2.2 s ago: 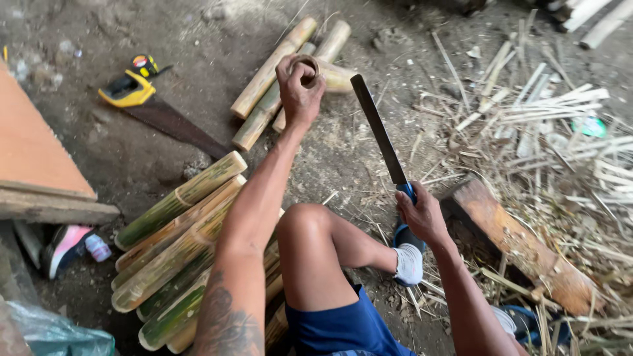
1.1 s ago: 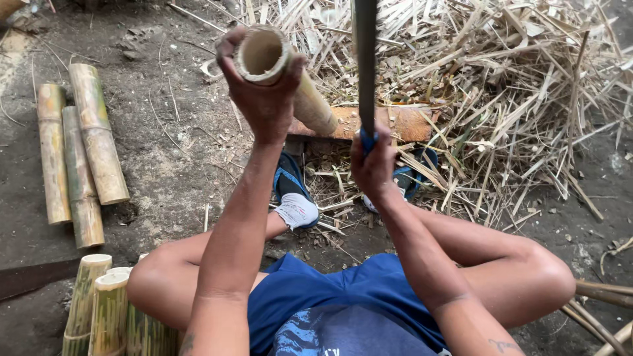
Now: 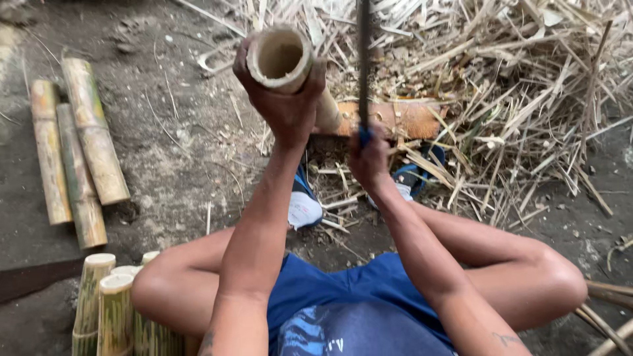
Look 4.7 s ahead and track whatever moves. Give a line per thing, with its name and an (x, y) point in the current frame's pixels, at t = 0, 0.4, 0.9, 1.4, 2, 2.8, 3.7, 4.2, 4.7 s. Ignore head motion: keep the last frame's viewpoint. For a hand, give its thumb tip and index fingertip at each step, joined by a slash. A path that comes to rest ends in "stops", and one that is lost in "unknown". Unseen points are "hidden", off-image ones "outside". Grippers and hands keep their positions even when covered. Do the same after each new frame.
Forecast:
hollow bamboo tube: (300, 81) (304, 82) (309, 93) (300, 91) (310, 91) (297, 95) (276, 119) (263, 128) (270, 131)
machete with blue handle: (364, 64) (373, 66) (375, 63) (356, 72) (365, 65) (351, 110) (350, 134) (347, 136) (347, 119)
left hand: (324, 69)/(252, 42) (327, 64)/(255, 39) (326, 99)/(271, 44) (314, 92)/(258, 44) (327, 83)/(270, 42) (305, 90)/(242, 58) (259, 123)/(205, 85) (247, 133)/(167, 111) (250, 133)/(187, 115)
right hand: (355, 131)/(364, 124) (358, 134)/(368, 128) (376, 133)/(383, 121) (370, 143)/(377, 140) (362, 134)/(371, 127) (359, 146)/(367, 141) (354, 174)/(365, 167) (351, 166)/(357, 171) (346, 144)/(347, 160)

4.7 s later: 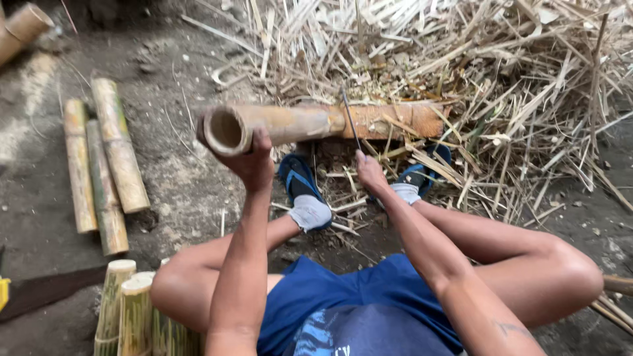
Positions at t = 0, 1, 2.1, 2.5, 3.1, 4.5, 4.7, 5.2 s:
hollow bamboo tube: (276, 126) (285, 119) (274, 113) (269, 118) (267, 118) (275, 114) (264, 114) (271, 118)
machete with blue handle: (351, 121) (349, 118) (303, 122) (313, 116) (299, 122) (297, 120) (318, 110) (317, 103)
left hand: (257, 127)/(200, 112) (271, 132)/(226, 94) (257, 121)/(206, 93) (249, 116)/(199, 94) (251, 119)/(198, 108) (253, 120)/(211, 97) (236, 115)/(188, 104) (247, 116)/(193, 106)
right hand: (351, 144)/(352, 161) (352, 142)/(351, 159) (330, 161)/(333, 169) (329, 143)/(333, 150) (323, 155)/(328, 163) (320, 156)/(323, 157) (331, 140)/(335, 155) (336, 145)/(340, 159)

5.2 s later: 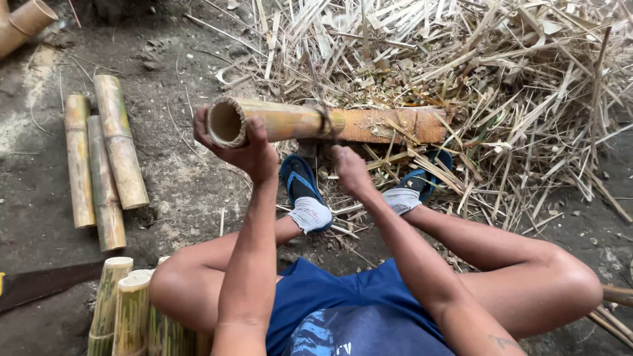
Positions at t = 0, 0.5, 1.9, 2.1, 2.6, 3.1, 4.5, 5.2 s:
hollow bamboo tube: (278, 122) (285, 115) (275, 126) (279, 121) (277, 118) (264, 124) (279, 128) (274, 127)
machete with blue handle: (322, 107) (325, 107) (346, 122) (328, 107) (319, 117) (334, 135) (340, 118) (351, 132)
left hand: (254, 120)/(201, 110) (259, 125)/(217, 89) (256, 133)/(206, 101) (264, 127)/(209, 104) (267, 115)/(208, 104) (226, 127)/(177, 126) (255, 128)/(209, 107) (229, 121)/(190, 112)
right hand: (341, 149)/(344, 163) (347, 156)/(350, 169) (350, 147)/(351, 164) (346, 151)/(349, 161) (338, 158)/(343, 165) (345, 169)/(348, 176) (352, 147)/(352, 164) (353, 166)/(354, 183)

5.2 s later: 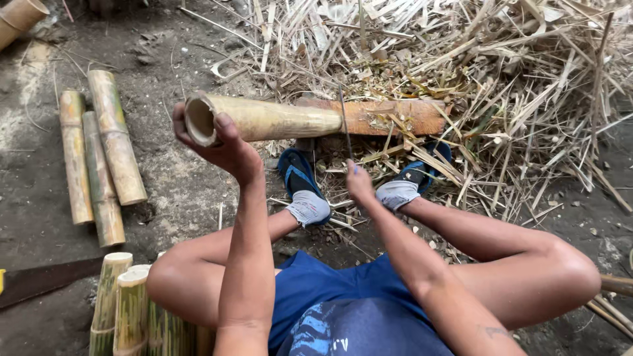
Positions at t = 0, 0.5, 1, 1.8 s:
hollow bamboo tube: (264, 120) (272, 111) (268, 111) (266, 103)
machete with blue handle: (345, 124) (260, 100) (284, 110) (322, 108)
left hand: (217, 114)/(177, 105) (235, 123)/(198, 90) (227, 129)/(204, 85) (211, 120)/(204, 81)
right hand: (348, 159)/(348, 175) (316, 166)/(321, 169) (322, 164)/(328, 166) (338, 137)/(344, 150)

